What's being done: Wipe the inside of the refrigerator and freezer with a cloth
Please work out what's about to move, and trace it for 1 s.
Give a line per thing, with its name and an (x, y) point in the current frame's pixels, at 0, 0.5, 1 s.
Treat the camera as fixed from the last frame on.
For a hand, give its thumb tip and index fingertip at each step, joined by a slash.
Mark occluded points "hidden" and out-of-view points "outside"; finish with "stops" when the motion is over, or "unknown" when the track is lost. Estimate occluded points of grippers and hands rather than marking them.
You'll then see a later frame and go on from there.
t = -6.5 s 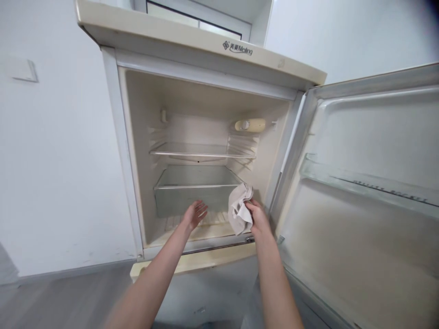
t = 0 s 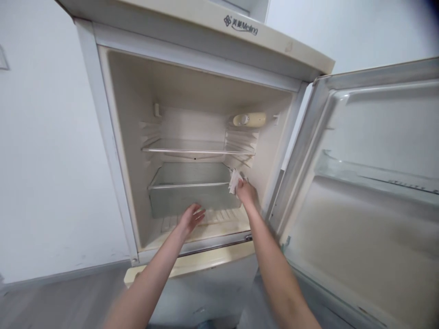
beige cleaning cloth: hidden (244, 202) (246, 183)
translucent plastic crisper drawer: (192, 196) (191, 200) (197, 224)
left hand: (197, 205)/(199, 204) (199, 203)/(201, 206) (206, 228)/(207, 233)

